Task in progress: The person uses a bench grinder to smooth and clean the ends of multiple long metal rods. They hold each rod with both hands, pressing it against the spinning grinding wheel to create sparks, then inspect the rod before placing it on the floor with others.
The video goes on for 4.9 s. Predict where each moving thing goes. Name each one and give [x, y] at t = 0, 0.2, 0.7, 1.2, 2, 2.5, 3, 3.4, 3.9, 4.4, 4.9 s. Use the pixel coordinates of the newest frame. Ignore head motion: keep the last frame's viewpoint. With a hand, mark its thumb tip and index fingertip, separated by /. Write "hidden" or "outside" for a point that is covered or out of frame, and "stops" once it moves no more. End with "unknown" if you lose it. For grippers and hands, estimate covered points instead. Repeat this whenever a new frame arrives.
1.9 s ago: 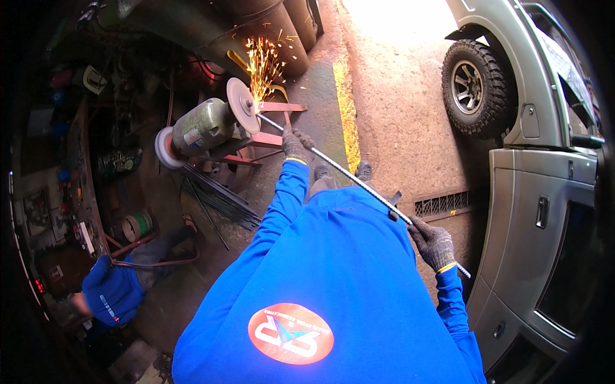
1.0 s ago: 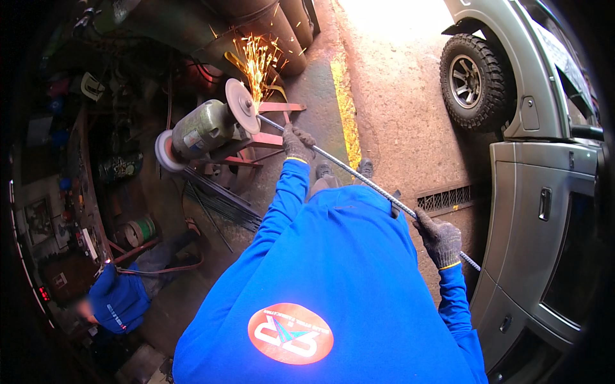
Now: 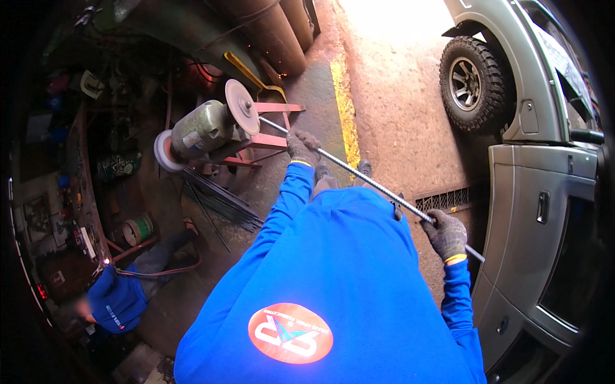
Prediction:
long ribbed steel rod: [373, 183] [370, 188] [371, 182] [378, 174] [379, 170] [378, 170] [407, 163] [414, 162] [382, 145] [371, 124] [367, 126]
left hand: [293, 128]/[298, 139] [298, 129]/[302, 140] [293, 129]/[298, 141] [295, 126]/[297, 139] [290, 122]/[293, 135] [310, 132]/[313, 144] [422, 169]/[422, 170] [430, 167]/[426, 166] [381, 122]/[379, 143] [323, 112]/[328, 115] [317, 119]/[315, 124]
right hand: [423, 225]/[428, 219] [422, 230]/[418, 240] [425, 219]/[423, 223] [431, 208]/[435, 200] [443, 206]/[440, 195] [452, 199]/[451, 193] [442, 212]/[443, 207] [438, 204]/[437, 199] [432, 182]/[433, 181] [432, 122]/[444, 133] [423, 120]/[436, 130]

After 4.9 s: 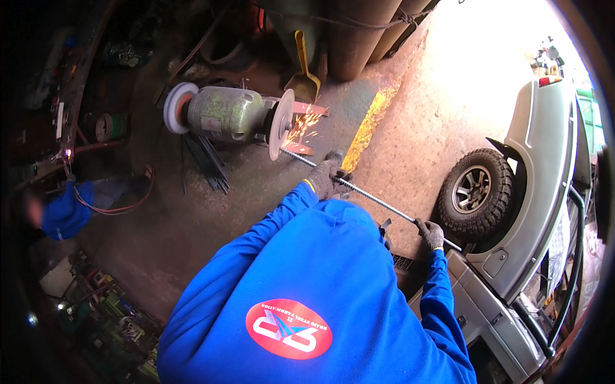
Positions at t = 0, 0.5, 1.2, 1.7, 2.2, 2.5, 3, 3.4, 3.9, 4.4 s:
long ribbed steel rod: [373, 198] [371, 199] [368, 206] [366, 207] [366, 210] [364, 211] [363, 215] [362, 214] [363, 204] [383, 270]
left hand: [338, 164]/[334, 171] [337, 166]/[337, 171] [339, 174]/[336, 177] [335, 177]/[337, 175] [335, 178]/[337, 177] [334, 177]/[335, 178] [336, 178]/[338, 178] [336, 184]/[335, 183] [356, 182]/[358, 193] [378, 316]/[378, 308]
right hand: [418, 222]/[422, 232] [419, 221]/[422, 233] [413, 229]/[416, 241] [411, 232]/[414, 243] [410, 235]/[414, 246] [409, 237]/[412, 249] [405, 242]/[409, 254] [407, 246]/[408, 258] [407, 251]/[403, 263] [390, 271]/[383, 279]

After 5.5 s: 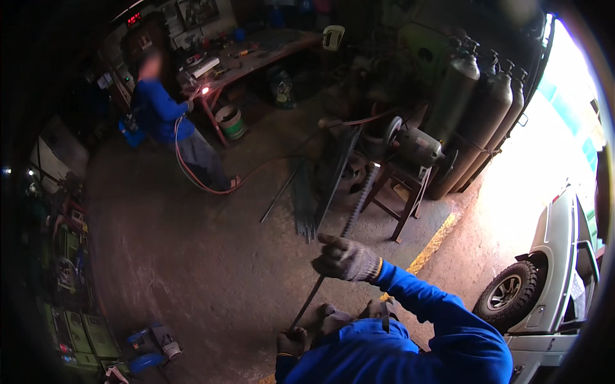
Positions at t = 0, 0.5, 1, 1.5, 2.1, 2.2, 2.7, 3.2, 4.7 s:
long ribbed steel rod: [344, 235] [295, 225] [270, 239] [293, 219] [300, 203] [297, 188] [293, 180] [297, 181] hidden
left hand: [282, 329]/[286, 330] [276, 318]/[283, 319] [248, 265]/[254, 267] [293, 216]/[292, 218] [224, 224]/[227, 229] [209, 230]/[210, 232] [204, 244]/[201, 246] [211, 225]/[212, 228] [214, 181]/[213, 182]
right hand: [331, 265]/[323, 264] [271, 234]/[263, 235] [292, 209]/[295, 201] [328, 234]/[338, 232] [306, 232]/[307, 229] [301, 213]/[302, 211] [293, 195]/[296, 198] [291, 204]/[294, 204] [283, 160]/[285, 167]

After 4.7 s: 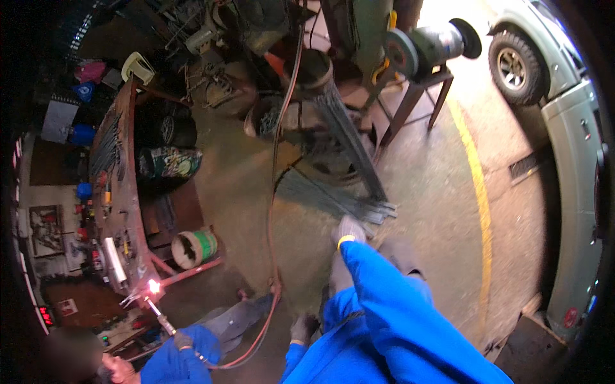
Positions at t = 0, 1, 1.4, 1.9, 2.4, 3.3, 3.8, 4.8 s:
long ribbed steel rod: hidden hidden hidden hidden hidden [419, 188] [523, 197] [526, 107]
left hand: [317, 322]/[314, 322] [349, 291]/[354, 290] [321, 291]/[324, 291] [354, 303]/[359, 305] [426, 291]/[428, 288] [424, 290]/[428, 289] [510, 194]/[502, 184] [514, 75]/[519, 79]
right hand: [336, 225]/[344, 225] [424, 206]/[425, 204] [424, 182]/[427, 182] [333, 100]/[340, 100] [338, 100]/[342, 94] [434, 156]/[428, 154] [549, 196]/[545, 195] [556, 170]/[553, 175]

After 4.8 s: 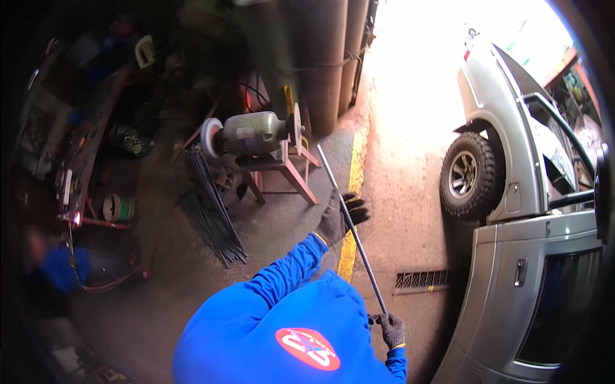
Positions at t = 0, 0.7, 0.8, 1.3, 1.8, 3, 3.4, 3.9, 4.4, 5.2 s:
long ribbed steel rod: [354, 230] [362, 232] [367, 237] [379, 196] [363, 229] [368, 231] [363, 234] [365, 232] [369, 236] [377, 240]
left hand: [336, 189]/[355, 196] [319, 177]/[332, 186] [321, 175]/[333, 185] [378, 186]/[378, 186] [340, 200]/[345, 207] [324, 171]/[337, 181] [323, 171]/[332, 182] [320, 170]/[327, 181] stops
right hand: [382, 315]/[380, 318] [405, 288]/[403, 294] [409, 291]/[401, 300] [419, 275]/[412, 274] [427, 287]/[420, 293] [413, 293]/[406, 297] [408, 293]/[400, 306] [410, 287]/[406, 301] [412, 284]/[408, 296] [414, 283]/[417, 284]

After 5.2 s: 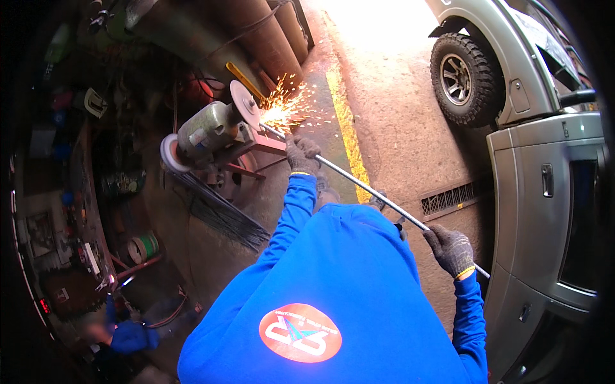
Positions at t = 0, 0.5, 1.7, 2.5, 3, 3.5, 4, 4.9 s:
long ribbed steel rod: [375, 193] [378, 191] [383, 186] [369, 189] [366, 189] [364, 187] [364, 192] [371, 189]
left hand: [285, 132]/[297, 143] [285, 130]/[295, 141] [286, 126]/[295, 139] [299, 131]/[304, 139] [295, 130]/[299, 142] stops
right hand: [428, 234]/[433, 232] [428, 233]/[434, 226] [439, 221]/[444, 214] [427, 231]/[421, 240] [422, 230]/[419, 235] [421, 231]/[419, 235] [424, 234]/[416, 240] [422, 234]/[424, 224]

